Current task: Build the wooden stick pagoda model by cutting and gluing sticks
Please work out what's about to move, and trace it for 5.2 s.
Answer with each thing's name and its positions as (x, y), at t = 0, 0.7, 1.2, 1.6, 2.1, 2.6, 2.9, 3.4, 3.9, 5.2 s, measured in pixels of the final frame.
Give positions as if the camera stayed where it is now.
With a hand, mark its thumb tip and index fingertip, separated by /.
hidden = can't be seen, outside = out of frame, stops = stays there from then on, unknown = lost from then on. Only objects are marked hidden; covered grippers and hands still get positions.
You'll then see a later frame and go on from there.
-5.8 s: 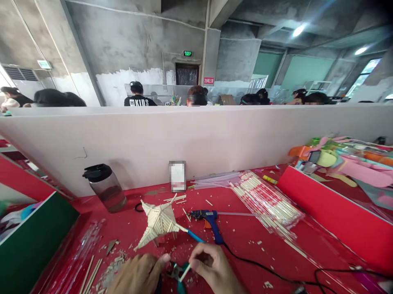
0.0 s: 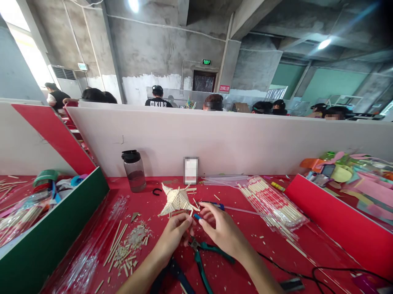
blue marker pen: (198, 218) (198, 218) (198, 218) (198, 218) (203, 222) (205, 203) (205, 199) (203, 198) (214, 199) (209, 206)
right hand: (214, 216)/(210, 201) (208, 206)/(200, 203) (208, 208)/(200, 201) (223, 211)/(217, 207) (220, 223)/(218, 221) (217, 202)/(216, 206) (217, 197)/(214, 203) (213, 195)/(213, 206) (216, 200)/(216, 199) (211, 207)/(208, 205)

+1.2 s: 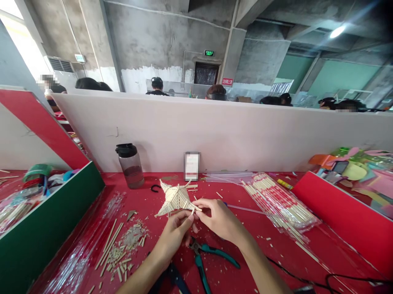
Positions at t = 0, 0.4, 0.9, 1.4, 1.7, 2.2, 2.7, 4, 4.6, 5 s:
blue marker pen: (209, 231) (209, 231) (203, 222) (205, 202) (206, 198) (203, 197) (216, 199) (209, 207) stops
right hand: (209, 208)/(199, 200) (225, 211)/(218, 206) (221, 223)/(220, 221) (219, 201)/(218, 205) (219, 196)/(215, 202) (214, 194)/(214, 204) (218, 199)/(217, 198) (213, 207)/(209, 205) stops

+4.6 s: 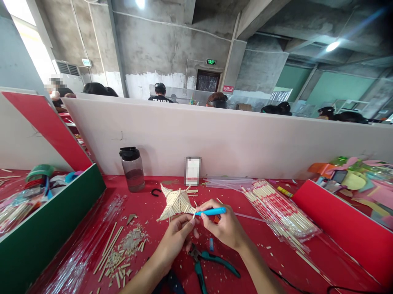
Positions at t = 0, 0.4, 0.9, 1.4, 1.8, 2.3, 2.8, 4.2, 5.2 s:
blue marker pen: (211, 212) (211, 212) (215, 208) (231, 219) (210, 236) (221, 239) (208, 247) (205, 249) (197, 260)
translucent blue pen cap: (211, 243) (211, 243) (211, 243) (211, 243) (206, 245) (199, 248) (186, 262) (183, 249) hidden
short wooden stick: (194, 216) (194, 215) (194, 215) (191, 222) (185, 246) (184, 244) (183, 247) (172, 240) (184, 252)
left hand: (210, 214)/(210, 222) (210, 214)/(210, 222) (210, 214)/(209, 222) (211, 224)/(209, 231) (208, 248)/(205, 255) (209, 249)/(204, 257) (206, 252)/(204, 256) (196, 246)/(198, 241) (210, 257)/(212, 254)
right hand: (214, 212)/(211, 210) (213, 212)/(211, 209) (217, 207)/(215, 206) (238, 217)/(229, 213) (223, 241)/(216, 231) (225, 241)/(226, 237) (209, 253)/(214, 246) (217, 249)/(208, 242) (208, 258)/(198, 241)

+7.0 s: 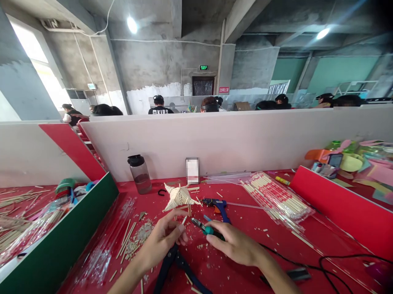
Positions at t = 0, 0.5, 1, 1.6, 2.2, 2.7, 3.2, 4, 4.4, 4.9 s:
green-handled cutting pliers: (209, 231) (200, 207) (201, 203) (200, 207) (200, 207) (199, 209) (199, 211) (197, 221) (192, 227) (188, 231)
left hand: (200, 224)/(203, 212) (201, 216)/(204, 211) (204, 217)/(205, 213) (203, 218)/(205, 214) (203, 218)/(205, 214) (202, 220)/(205, 215) (199, 220)/(205, 212) (197, 225)/(205, 223) (193, 226)/(200, 226) (195, 217)/(196, 223)
right hand: (221, 231)/(214, 228) (214, 224)/(209, 220) (215, 222)/(210, 219) (215, 224)/(211, 220) (215, 224)/(211, 219) (213, 223)/(212, 224) (212, 226)/(209, 221) (208, 233)/(209, 225) (206, 230)/(210, 231) (207, 234)/(210, 221)

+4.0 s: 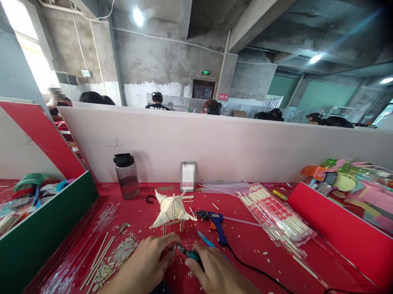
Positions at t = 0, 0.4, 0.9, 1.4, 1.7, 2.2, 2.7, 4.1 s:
green-handled cutting pliers: (192, 256) (191, 256) (188, 255) (188, 253) (187, 249) (187, 247) (187, 247) (187, 253)
left hand: (188, 248)/(198, 245) (182, 248)/(191, 248) (186, 236)/(187, 244) (181, 238)/(184, 245) (180, 236)/(182, 244) (180, 235)/(182, 243) (180, 236)/(182, 242) (198, 243)/(194, 250)
right hand: (200, 258)/(201, 244) (198, 254)/(201, 253) (198, 257)/(202, 240) (195, 260)/(201, 237) (192, 259)/(201, 236) (192, 257)/(201, 236) (198, 255)/(203, 241) (198, 263)/(203, 238)

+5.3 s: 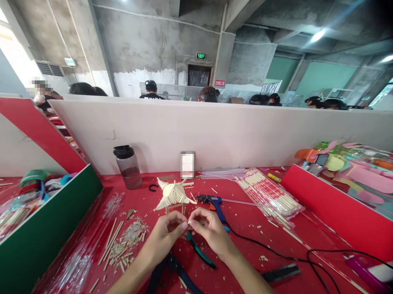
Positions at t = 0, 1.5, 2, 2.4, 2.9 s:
short wooden stick: (188, 225) (191, 203) stops
left hand: (204, 220)/(202, 223) (205, 200)/(207, 206) (205, 201)/(205, 204) stops
right hand: (201, 217)/(201, 219) (207, 202)/(198, 195) stops

